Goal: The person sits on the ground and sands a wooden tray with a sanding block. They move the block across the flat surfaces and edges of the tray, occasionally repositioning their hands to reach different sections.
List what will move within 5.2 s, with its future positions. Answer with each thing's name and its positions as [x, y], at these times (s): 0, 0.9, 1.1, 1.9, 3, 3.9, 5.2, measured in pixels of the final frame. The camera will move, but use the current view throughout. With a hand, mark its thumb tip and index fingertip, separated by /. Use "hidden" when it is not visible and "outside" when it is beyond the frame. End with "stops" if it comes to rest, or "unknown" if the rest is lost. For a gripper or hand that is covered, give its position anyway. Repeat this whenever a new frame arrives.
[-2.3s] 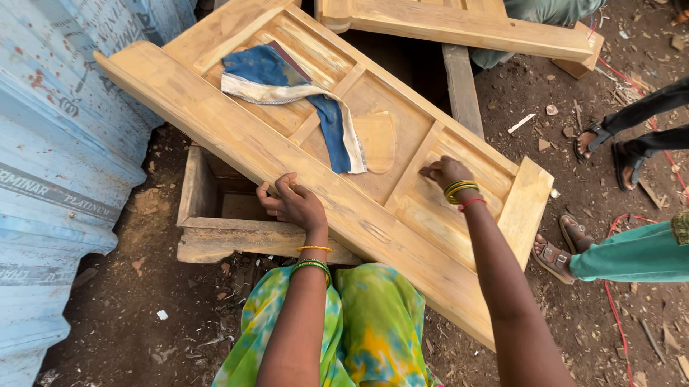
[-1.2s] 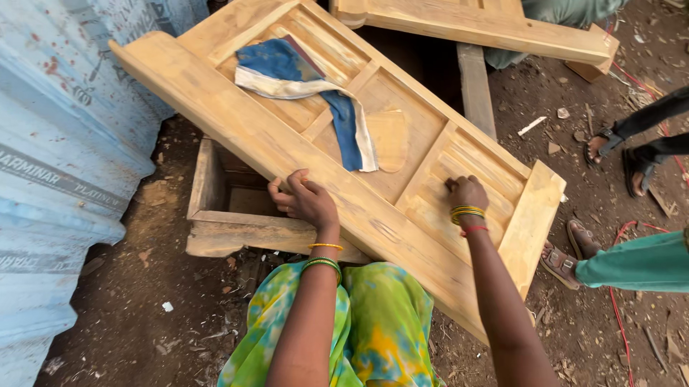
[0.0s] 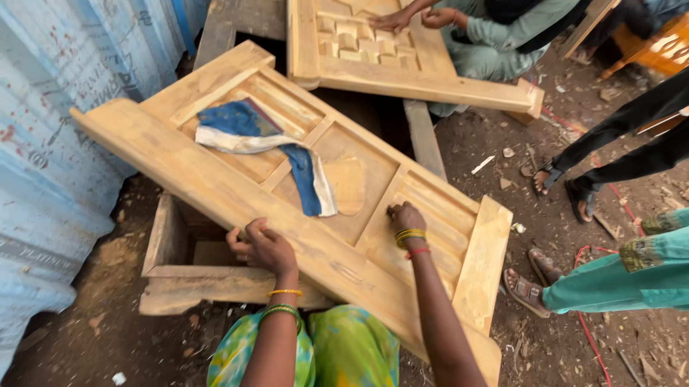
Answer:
folded maroon sandpaper piece: [391, 210] [413, 235] [396, 217] [399, 222] [394, 225] [442, 255] [395, 222]
right hand: [394, 213]/[395, 213] [422, 236]/[425, 229] [401, 226]/[393, 221] [406, 225]/[406, 222] [396, 229]/[395, 228] [440, 259]/[441, 252] [397, 222]/[397, 221]

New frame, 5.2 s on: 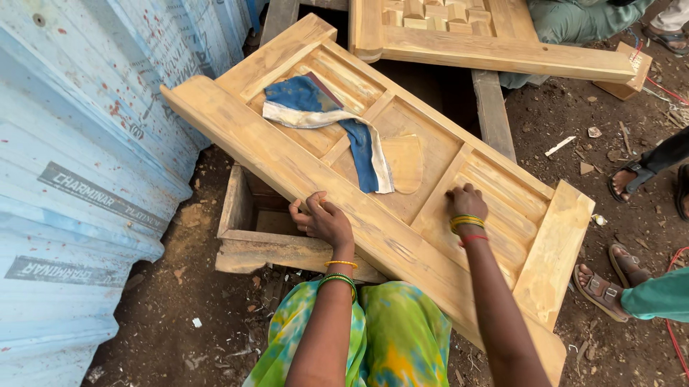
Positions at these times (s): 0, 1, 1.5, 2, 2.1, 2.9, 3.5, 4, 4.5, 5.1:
folded maroon sandpaper piece: [450, 195] [505, 234] [460, 204] [516, 194] hidden hidden hidden hidden [464, 178] [463, 175]
left hand: [320, 202]/[321, 193] [318, 201]/[319, 194] [318, 190]/[319, 181] [320, 192]/[319, 184] [320, 193]/[319, 186] [324, 192]/[323, 185] [318, 186]/[311, 182] [305, 180]/[302, 172] stops
right hand: [452, 195]/[452, 193] [504, 227]/[515, 231] [460, 204]/[462, 203] [518, 195]/[525, 197] [500, 181]/[503, 186] [457, 165]/[458, 169] [455, 177]/[454, 180] [476, 183]/[475, 188] [474, 179]/[473, 178] [463, 179]/[460, 179]

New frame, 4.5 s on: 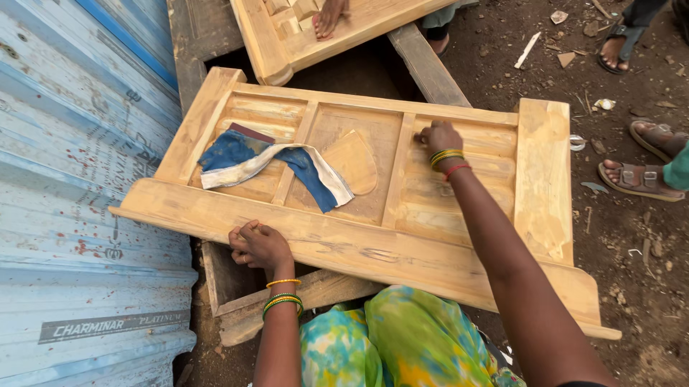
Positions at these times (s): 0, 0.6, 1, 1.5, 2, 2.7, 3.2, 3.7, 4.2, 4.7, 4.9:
folded maroon sandpaper piece: [419, 138] [416, 135] [414, 135] [429, 136] [441, 137] [456, 139] [438, 136] hidden hidden hidden hidden
right hand: [428, 134]/[427, 133] [417, 140]/[416, 141] [416, 135]/[412, 135] [434, 138]/[433, 139] [414, 132]/[417, 134] [462, 138]/[464, 136] [438, 138]/[439, 136] [491, 131]/[493, 134] [493, 136]/[498, 137] [500, 136]/[503, 142] [504, 130]/[506, 141]

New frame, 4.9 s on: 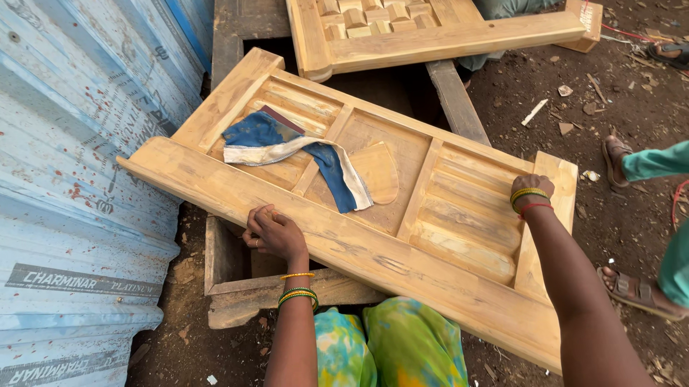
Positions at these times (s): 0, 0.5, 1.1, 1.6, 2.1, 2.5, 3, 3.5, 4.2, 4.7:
folded maroon sandpaper piece: hidden [505, 251] [523, 207] [538, 226] [557, 286] [558, 289] [545, 287] [528, 282] [517, 272] [529, 271]
left hand: [277, 215]/[271, 210] [276, 210]/[272, 203] [275, 213]/[271, 206] [274, 212]/[270, 205] [275, 212]/[271, 204] [272, 211]/[269, 203] [272, 208]/[260, 200] [290, 219]/[269, 215] [296, 222]/[280, 215] [297, 222]/[276, 214]
right hand: [522, 187]/[520, 197] [512, 251]/[512, 251] [526, 207]/[529, 210] [535, 227]/[540, 226] [559, 287]/[554, 278] [562, 286]/[560, 281] [559, 290]/[553, 283] [541, 289]/[535, 279] [527, 274]/[524, 267] [538, 274]/[535, 265]

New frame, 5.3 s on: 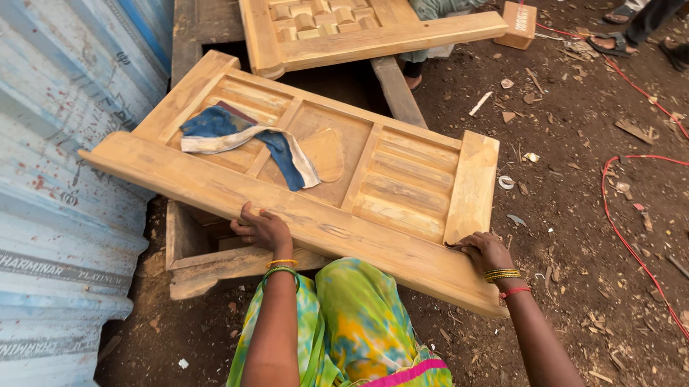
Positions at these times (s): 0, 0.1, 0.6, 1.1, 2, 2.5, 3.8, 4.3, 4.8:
folded maroon sandpaper piece: [455, 245] [457, 243] [449, 225] [453, 220] [472, 222] [472, 221] [469, 223] [464, 227] [479, 230]
blue and white cloth: [250, 134] [250, 134] [250, 134] [250, 134] [250, 134] [250, 134] outside [351, 5] [351, 5]
left hand: [262, 210]/[246, 203] [262, 210]/[246, 204] [262, 213]/[247, 205] [261, 211]/[247, 204] [264, 212]/[249, 204] [267, 157]/[265, 145] outside [272, 181]/[267, 180] [268, 191]/[266, 192]
right hand: [466, 246]/[466, 239] [466, 249]/[465, 243] [458, 228]/[461, 226] [462, 227]/[464, 224] [467, 233]/[476, 220] [458, 240]/[473, 216] [460, 242]/[473, 220] [476, 234]/[471, 230] [485, 237]/[480, 239]

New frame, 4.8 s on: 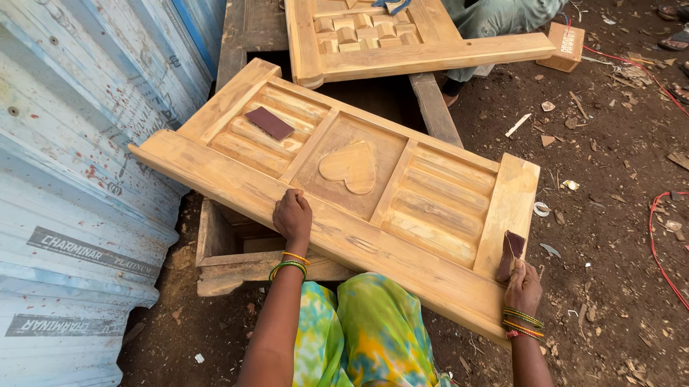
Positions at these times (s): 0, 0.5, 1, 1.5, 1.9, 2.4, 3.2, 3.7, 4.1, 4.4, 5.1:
folded maroon sandpaper piece: [511, 253] [511, 256] [505, 256] [500, 256] [494, 252] [504, 193] [495, 255] [513, 278] [478, 265] [482, 264] [487, 259]
right hand: [518, 261]/[512, 262] [526, 265]/[516, 269] [517, 265]/[512, 265] [496, 275]/[501, 265] [476, 271]/[487, 262] [494, 208]/[494, 202] [508, 262]/[500, 256] [522, 290]/[518, 282] [491, 278]/[487, 272] [495, 275]/[491, 268] [495, 269]/[491, 264]

